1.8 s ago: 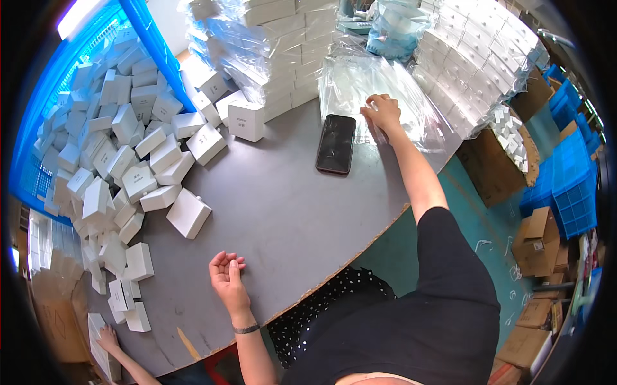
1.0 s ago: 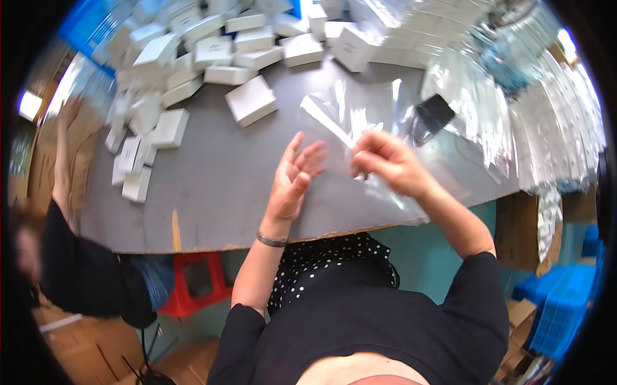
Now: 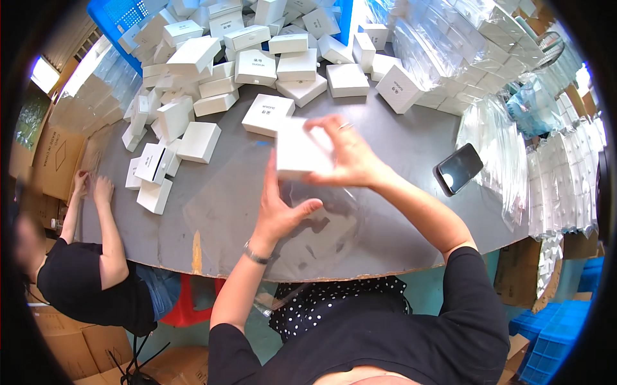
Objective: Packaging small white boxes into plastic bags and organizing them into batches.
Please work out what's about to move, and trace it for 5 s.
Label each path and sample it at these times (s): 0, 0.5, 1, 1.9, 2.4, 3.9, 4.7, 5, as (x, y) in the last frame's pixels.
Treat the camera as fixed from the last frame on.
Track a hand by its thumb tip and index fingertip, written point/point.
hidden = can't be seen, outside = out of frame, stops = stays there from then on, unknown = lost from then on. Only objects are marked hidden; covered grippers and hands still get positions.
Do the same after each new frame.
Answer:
clear plastic bag: (275, 217) (275, 217) (275, 217) (288, 219) (288, 200) (295, 204) (280, 237) (265, 239)
small white box: (302, 147) (273, 160) (308, 162) (402, 155) (402, 155) (301, 197) (291, 194) (273, 202)
small white box: (347, 80) (344, 105) (334, 156) (407, 136) (407, 136) (305, 179) (293, 179) (273, 190)
left hand: (313, 198)/(286, 166) (261, 172)/(280, 140) (267, 179)/(308, 145) (283, 200)/(276, 200) (298, 258)/(312, 242) (328, 281)/(360, 265) (287, 306)/(295, 287) (298, 314)/(310, 297)
right hand: (311, 178)/(309, 125) (356, 125)/(338, 90) (337, 192)/(341, 134) (356, 255)/(343, 244) (318, 222)/(310, 188) (308, 208)/(309, 160) (298, 203)/(309, 153) (283, 209)/(287, 162)

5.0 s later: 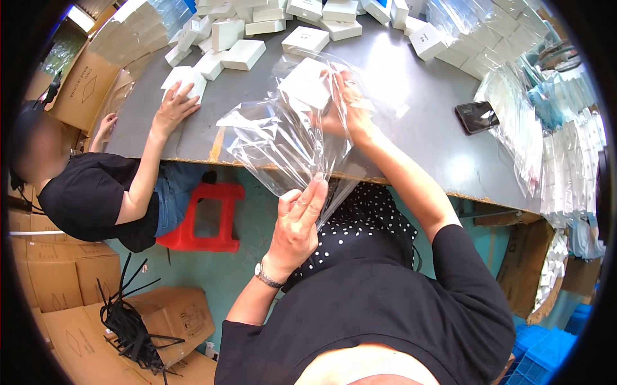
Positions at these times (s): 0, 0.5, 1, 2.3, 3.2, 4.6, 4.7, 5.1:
clear plastic bag: (289, 130) (293, 129) (296, 123) (298, 131) (298, 131) (304, 119) (300, 113) (315, 121)
small white box: (305, 93) (300, 79) stops
small white box: (308, 80) (300, 65) stops
small white box: (305, 40) (305, 40) (305, 40) (384, 127) (435, 164) (278, 112) (271, 103) (271, 103)
small white box: hidden hidden hidden (423, 117) (445, 149) (276, 95) (267, 90) (267, 90)
small white box: (342, 29) (342, 29) (342, 29) (342, 29) (342, 29) (342, 29) (342, 29) (356, 28)
left hand: (305, 215)/(324, 182) (299, 213)/(315, 176) (289, 239)/(303, 211) (389, 157)/(364, 84) (356, 180)/(354, 142) (329, 148)/(320, 152) (323, 152)/(316, 155) (306, 39)/(297, 27)
right hand: (310, 112)/(322, 70) (321, 114)/(332, 93) (377, 196)/(347, 190) (415, 139)/(426, 98) (434, 175)/(453, 141) (311, 143)/(308, 114) (298, 141)/(292, 116) (356, 41)/(370, 32)

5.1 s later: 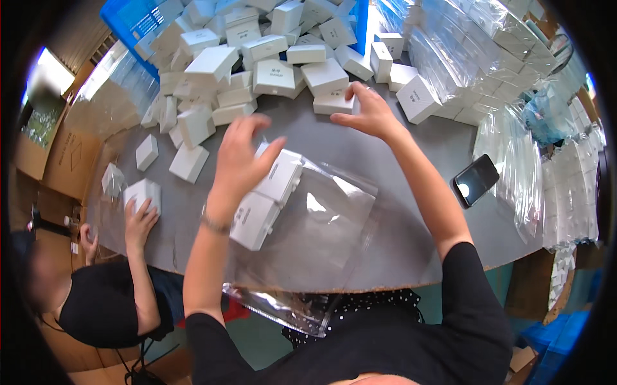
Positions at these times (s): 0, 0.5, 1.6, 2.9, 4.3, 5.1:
clear plastic bag: (304, 231) (304, 231) (304, 231) (289, 246) (262, 239) (272, 217)
small white box: (334, 101) (406, 171) (421, 243) (452, 252) (228, 275) (209, 235)
small white box: (325, 76) (337, 92) (410, 243) (408, 222) (241, 272) (221, 241)
left hand: (279, 141)/(266, 125) (326, 117)/(327, 88) (318, 293)/(299, 258) (266, 312)/(276, 303) (277, 311)/(270, 287) (276, 305)/(278, 279)
right hand: (336, 119)/(350, 100) (408, 137)/(413, 158) (421, 256)/(427, 223) (456, 263)/(463, 222) (250, 279)/(239, 249) (242, 266)/(230, 256)

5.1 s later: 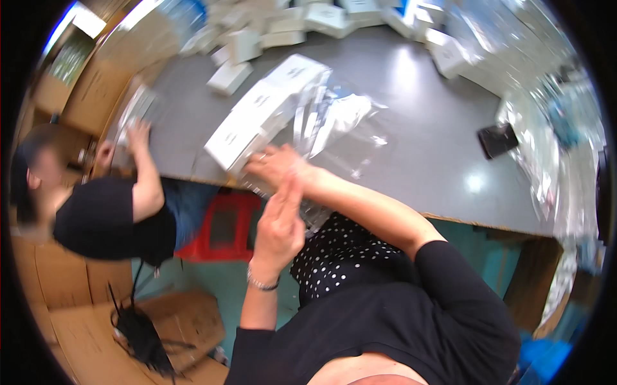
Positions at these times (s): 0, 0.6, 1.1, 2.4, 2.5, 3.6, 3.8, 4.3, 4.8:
clear plastic bag: (299, 130) (301, 146) (301, 146) (284, 143) (286, 138) (285, 144) stops
small white box: (232, 141) (224, 150) stops
small white box: (242, 154) (236, 166) stops
small white box: (449, 58) (421, 67) (424, 81) (309, 108) stops
small white box: (326, 19) (326, 19) (334, 18) (315, 123) (315, 123) (315, 123) (315, 123) (315, 123) hidden
small white box: hidden hidden hidden (327, 61) (327, 61) (435, 85) (415, 74) (431, 91) (421, 118)
small white box: hidden hidden hidden (330, 34) (330, 34) (373, 62) (391, 75) (420, 104) (382, 149)
left hand: (289, 217)/(298, 178) (296, 58)/(300, 23) (325, 39)/(320, 14) (314, 144)/(313, 140) (316, 145)/(315, 140) (375, 77)/(348, 68) (395, 107)/(378, 101) (309, 177)/(310, 117) (377, 157)/(352, 112)
right hand: (257, 186)/(247, 172) (435, 89)/(418, 56) (428, 82)/(418, 83) (330, 149)/(334, 117) (332, 150)/(335, 119) (420, 110)/(434, 82) (400, 89)/(414, 64) (424, 107)/(425, 77) (432, 145)/(408, 111)

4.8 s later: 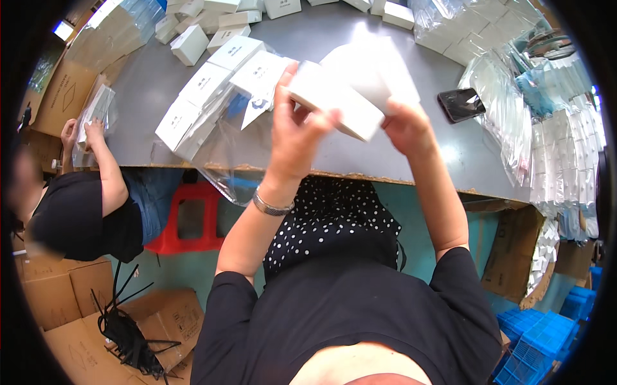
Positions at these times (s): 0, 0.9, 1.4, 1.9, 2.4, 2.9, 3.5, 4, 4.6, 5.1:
small white box: (378, 72) (397, 107) stops
small white box: (334, 100) (312, 129) (325, 133) (322, 134) (334, 115) (352, 125) (393, 142) (347, 142) (356, 150) (367, 158)
white box tray with black lining: hidden hidden hidden hidden hidden (383, 129) (433, 154) (476, 164) (450, 152) (410, 150)
left hand: (328, 108)/(308, 73) (274, 123)/(304, 101) (297, 125)/(317, 115) (298, 128)/(312, 116) (321, 113)/(317, 100) (332, 122)/(325, 109) (385, 136)/(382, 131) (318, 137)/(317, 121) (318, 146)/(323, 130) (334, 132)/(361, 144)
right hand: (392, 101)/(368, 72) (346, 144)/(348, 129) (348, 149)/(350, 125) (347, 150)/(348, 130) (365, 123)/(367, 118) (384, 133)/(386, 109) (434, 158)/(443, 142) (492, 161)/(491, 161) (452, 152)/(467, 132) (407, 172)/(427, 126)

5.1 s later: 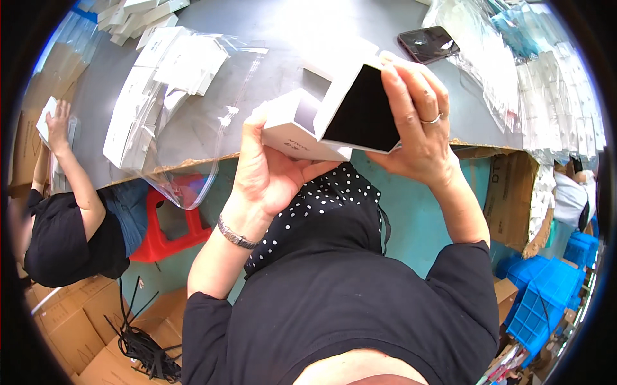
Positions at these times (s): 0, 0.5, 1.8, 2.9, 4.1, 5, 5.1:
small white box: (337, 60) (337, 60) (337, 60) (320, 104) (179, 119) stops
small white box: (301, 128) (303, 127) (306, 141) (327, 79) (163, 113) stops
white box tray with black lining: (361, 106) (349, 121) (379, 141) hidden hidden hidden hidden
small white box: hidden hidden hidden hidden hidden (288, 2) (284, 15)
left hand: (260, 105)/(307, 109) (267, 98)/(304, 105) (297, 128)/(328, 123) (269, 161)/(212, 126) (160, 165)/(149, 155) (275, 18)/outside (273, 34)/(273, 1)
right hand: (365, 133)/(375, 72) (374, 132)/(340, 106) (349, 222)/(333, 149) (337, 131)/(331, 70) (242, 36)/(244, 34) (320, 19)/outside (338, 20)/outside

